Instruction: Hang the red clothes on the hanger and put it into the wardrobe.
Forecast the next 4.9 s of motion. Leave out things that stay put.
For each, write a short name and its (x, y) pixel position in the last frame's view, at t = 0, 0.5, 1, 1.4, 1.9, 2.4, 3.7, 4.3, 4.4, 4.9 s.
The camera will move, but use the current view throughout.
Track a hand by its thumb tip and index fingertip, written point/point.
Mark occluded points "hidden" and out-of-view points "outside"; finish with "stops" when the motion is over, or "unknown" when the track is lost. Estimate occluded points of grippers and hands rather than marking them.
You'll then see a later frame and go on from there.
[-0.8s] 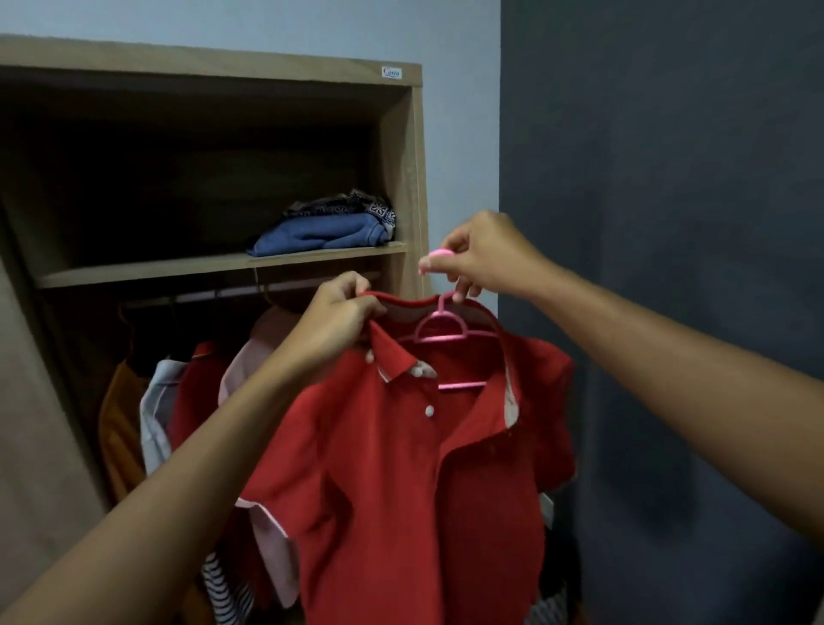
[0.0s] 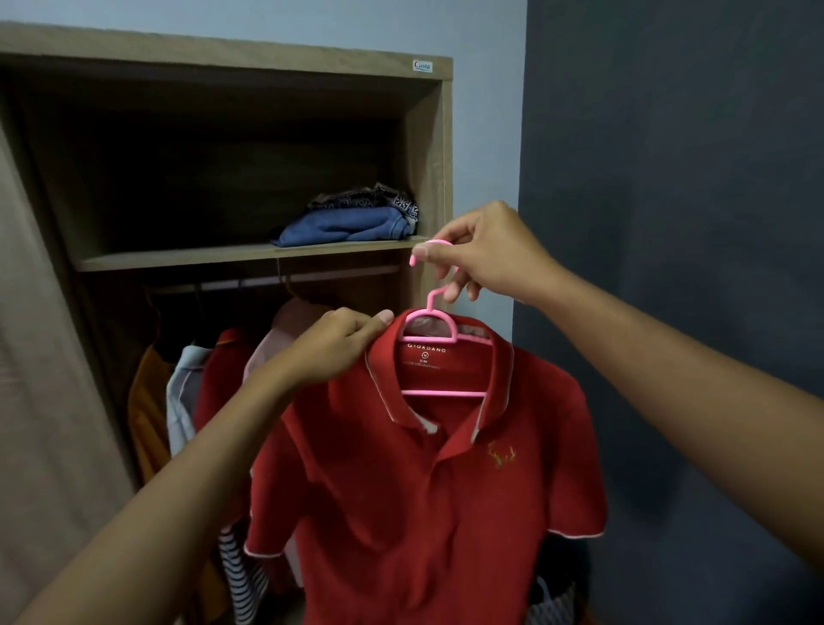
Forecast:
red polo shirt: (427, 477) (417, 481) (453, 474) (408, 439) (359, 418) (384, 408) (354, 407) stops
pink plastic hanger: (431, 322) (389, 308) (353, 334) (325, 307) (332, 289) (352, 287) (289, 312) stops
light pink shirt: (273, 350) (273, 350) (273, 350) (256, 405) (278, 404) (318, 406) (290, 404) stops
wooden sliding wardrobe door: (45, 438) (45, 438) (45, 438) (45, 438) (45, 438) (45, 438) (45, 438) outside outside (78, 432)
left hand: (393, 313)/(352, 349) (364, 321)/(331, 350) (307, 333)/(299, 341) (278, 345)/(261, 339) (283, 350)/(266, 348) (310, 346)/(298, 348) (48, 414)/(20, 388) (62, 436)/(20, 409) (66, 436)/(27, 408) (176, 426)/(144, 394)
right hand: (415, 247)/(421, 257) (464, 329)/(473, 337) (406, 337)/(436, 346) (363, 326)/(372, 341) (357, 313)/(358, 324) (372, 313)/(373, 326) (148, 533)/(164, 546) (144, 566)/(164, 578) (150, 565)/(170, 577) (262, 538)/(268, 556)

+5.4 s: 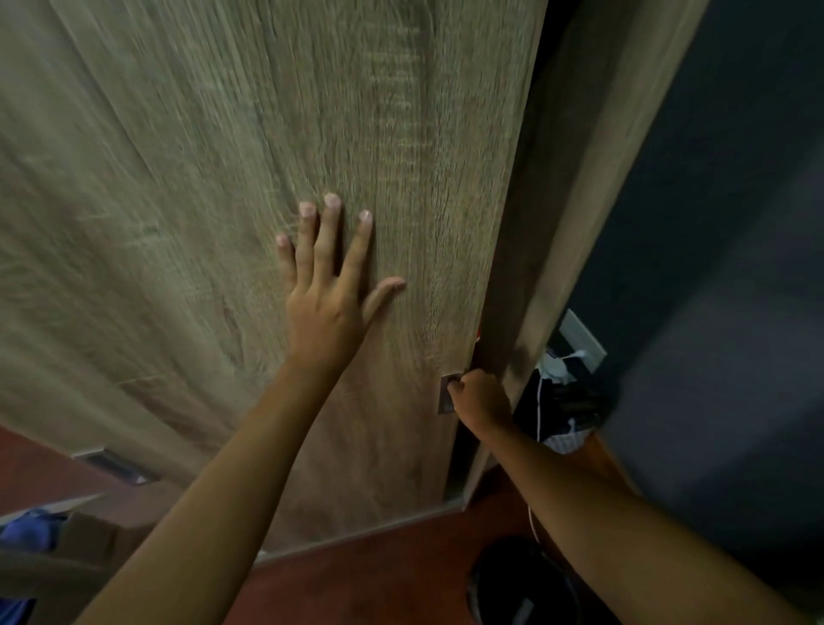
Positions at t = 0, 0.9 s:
wooden sliding wardrobe door: (283, 264) (384, 244)
left hand: (391, 268)/(347, 214) (524, 256)/(486, 196)
right hand: (452, 379)/(460, 395) (552, 353)/(560, 372)

